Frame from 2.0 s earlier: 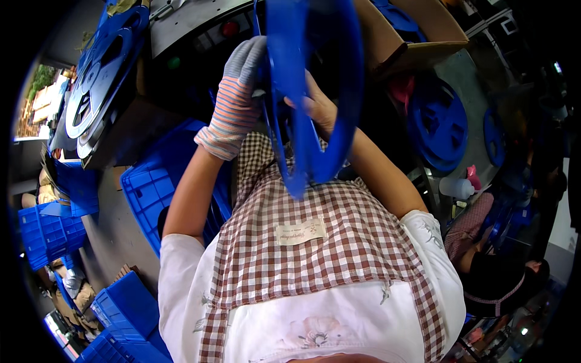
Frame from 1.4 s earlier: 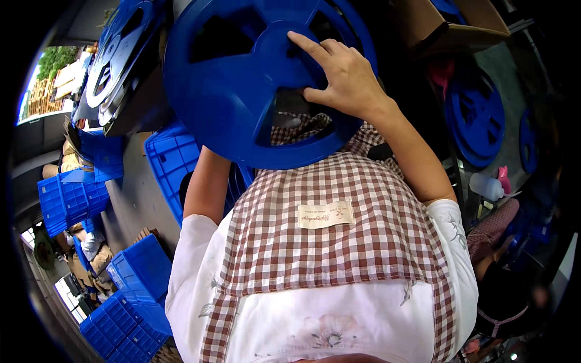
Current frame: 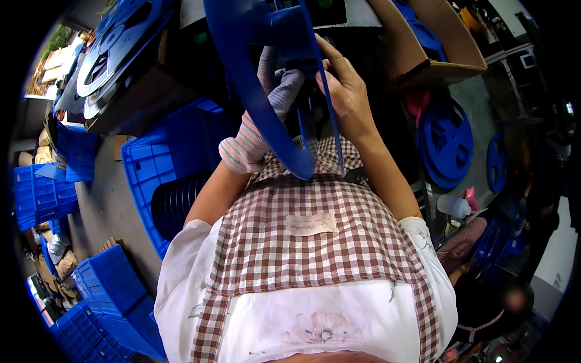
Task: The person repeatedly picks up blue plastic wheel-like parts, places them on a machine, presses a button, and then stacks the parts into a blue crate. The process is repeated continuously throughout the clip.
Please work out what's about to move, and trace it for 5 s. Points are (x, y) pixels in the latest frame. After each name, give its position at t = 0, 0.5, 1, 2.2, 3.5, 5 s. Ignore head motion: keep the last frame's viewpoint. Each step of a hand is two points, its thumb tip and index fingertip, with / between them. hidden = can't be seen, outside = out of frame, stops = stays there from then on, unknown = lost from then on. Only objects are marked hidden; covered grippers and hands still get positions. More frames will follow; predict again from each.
blue plastic reel disc: (257, 50) (264, 54) (272, 49) outside outside (201, 41)
blue reel disc with hub: (320, 59) (334, 46) (308, 29) outside outside (198, 9)
left hand: (300, 75)/(279, 39) (303, 77)/(294, 55) (304, 74)/(271, 30) (221, 4)/outside (230, 86)/(225, 66) (130, 42)/(131, 23)
right hand: (317, 73)/(316, 40) (320, 70)/(319, 38) (319, 67)/(316, 37) outside (345, 133)/(347, 120) (344, 139)/(346, 127)

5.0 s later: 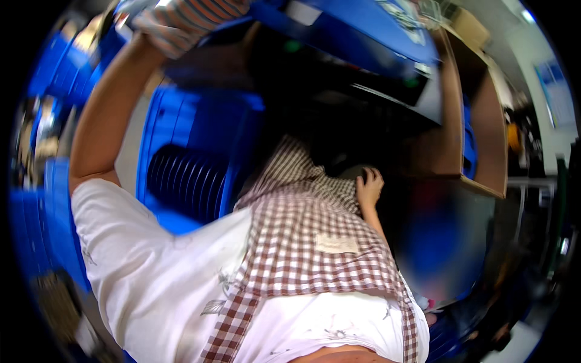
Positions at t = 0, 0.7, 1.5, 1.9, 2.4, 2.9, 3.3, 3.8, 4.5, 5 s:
blue plastic reel disc: (331, 34) (144, 152) (158, 156) (164, 158) stops
blue reel disc with hub: (368, 18) (135, 147) (150, 146) hidden hidden hidden hidden hidden hidden hidden
blue plastic reel disc: outside outside outside outside outside outside hidden (320, 140) (347, 109) (382, 64)
blue reel disc with hub: (448, 227) (448, 227) (448, 227) (448, 227) (448, 227) (452, 224) (501, 242) (416, 139) (419, 140) (417, 37)
left hand: outside (125, 150)/(129, 137) (135, 169)/(135, 165) (133, 46)/(127, 27) (165, 0)/outside (144, 11)/(123, 5) (88, 34)/(84, 25) (360, 132)/(371, 93) (378, 150)/(356, 90) (303, 58)/(315, 50)
right hand: (360, 177)/(367, 168) (376, 180)/(381, 171) (386, 191)/(392, 179) (382, 194)/(388, 184) (422, 205)/(430, 194) (446, 225)/(459, 230) (484, 243)/(491, 245) (424, 177)/(433, 106) (411, 154)/(408, 94) (431, 72)/(428, 30)

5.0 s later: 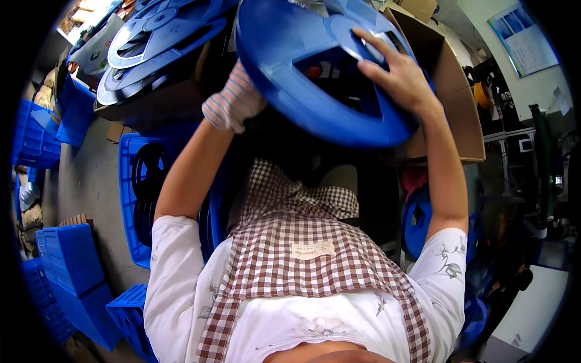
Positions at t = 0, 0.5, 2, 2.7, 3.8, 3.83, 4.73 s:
blue plastic reel disc: (318, 68) (303, 3) (304, 18) (308, 20) (306, 9) stops
blue reel disc with hub: (345, 41) outside (310, 2) (312, 4) outside stops
left hand: (260, 72)/(270, 64) (278, 2)/outside (288, 19)/(296, 21) (292, 19)/(300, 22) (279, 136)/(285, 124) (283, 144)/(290, 134) (327, 160)/(335, 158)
right hand: (360, 67)/(360, 33) outside outside outside (356, 186)/(363, 182) (352, 199)/(361, 197) (358, 211)/(355, 211)

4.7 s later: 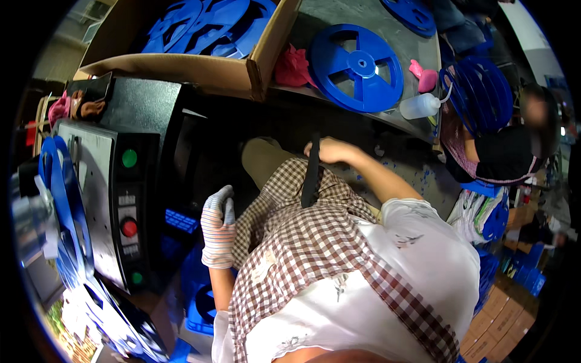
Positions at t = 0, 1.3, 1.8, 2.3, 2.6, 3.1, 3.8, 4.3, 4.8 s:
blue plastic reel disc: (74, 209) (70, 222) outside (214, 338) (217, 346) hidden hidden hidden hidden
blue reel disc with hub: (59, 209) (58, 232) outside (207, 345) (208, 352) hidden hidden hidden hidden
blue plastic reel disc: (91, 307) (91, 307) (91, 307) (91, 307) (91, 307) (91, 307) (203, 337) (237, 240) (163, 304)
blue reel disc with hub: (359, 66) (368, 54) (444, 55) (437, 191) (452, 134) (210, 255) (234, 321) (208, 259) (226, 251)
left hand: (227, 200)/(228, 190) (72, 265)/(67, 263) outside (212, 354)/(205, 351) (220, 358)/(215, 359) (211, 333)/(191, 330) (227, 295)/(199, 280) (188, 321)/(169, 314) outside
right hand: (312, 151)/(312, 151) (367, 70)/(387, 56) (402, 64)/(378, 28) (330, 157)/(239, 111) (327, 105)/(228, 100) (285, 184)/(213, 223) (267, 297)/(201, 283) (263, 282)/(221, 249) (252, 239)/(223, 235)

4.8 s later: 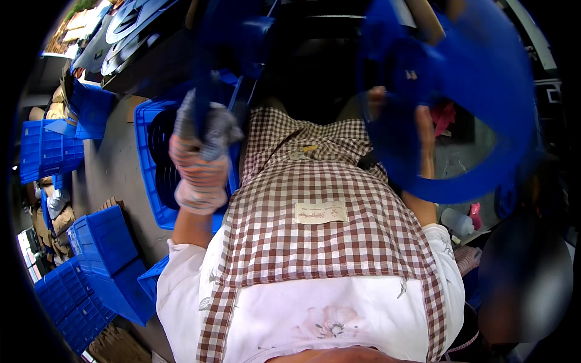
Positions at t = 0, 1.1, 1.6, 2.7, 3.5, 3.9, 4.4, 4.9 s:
blue plastic reel disc: (222, 45) (277, 26) (273, 35) (202, 37) outside outside outside outside
blue reel disc with hub: (431, 82) (368, 47) (326, 50) (341, 24) outside outside outside outside
left hand: (223, 121)/(207, 79) (301, 69)/(284, 35) (312, 66)/(288, 31) (341, 78)/(333, 28) outside outside outside outside
right hand: (425, 102)/(387, 83) (349, 51)/(341, 25) (328, 52)/(330, 21) (364, 65)/(373, 3) unknown

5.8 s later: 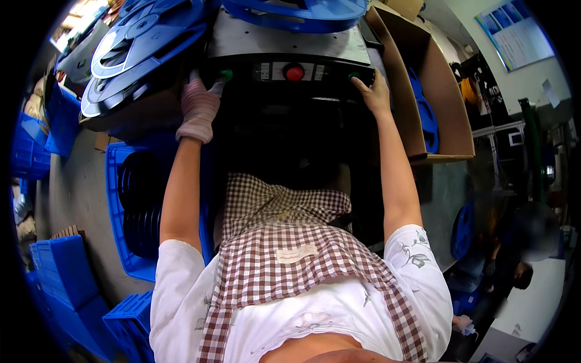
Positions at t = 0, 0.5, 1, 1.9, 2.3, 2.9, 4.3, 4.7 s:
blue plastic reel disc: (292, 15) (292, 15) (292, 15) (265, 26) (143, 195) (120, 188) (109, 194) (109, 194)
blue reel disc with hub: (298, 4) (298, 4) (298, 4) (270, 15) (120, 158) (112, 177) hidden hidden
blue plastic reel disc: (142, 27) (142, 27) (142, 27) hidden hidden hidden (133, 52) (140, 52)
left hand: (217, 86)/(197, 68) (364, 275)/(362, 257) (402, 257)/(461, 218) (213, 3)/outside (78, 233)/(74, 214) (101, 206)/(96, 193) (117, 111)/(113, 77) (104, 115)/(113, 87)
right hand: (353, 78)/(371, 67) (328, 172)/(332, 160) (360, 165)/(362, 155) (329, 176)/(328, 166) (296, 165)/(292, 155) (304, 177)/(301, 166) (286, 148)/(280, 137) outside

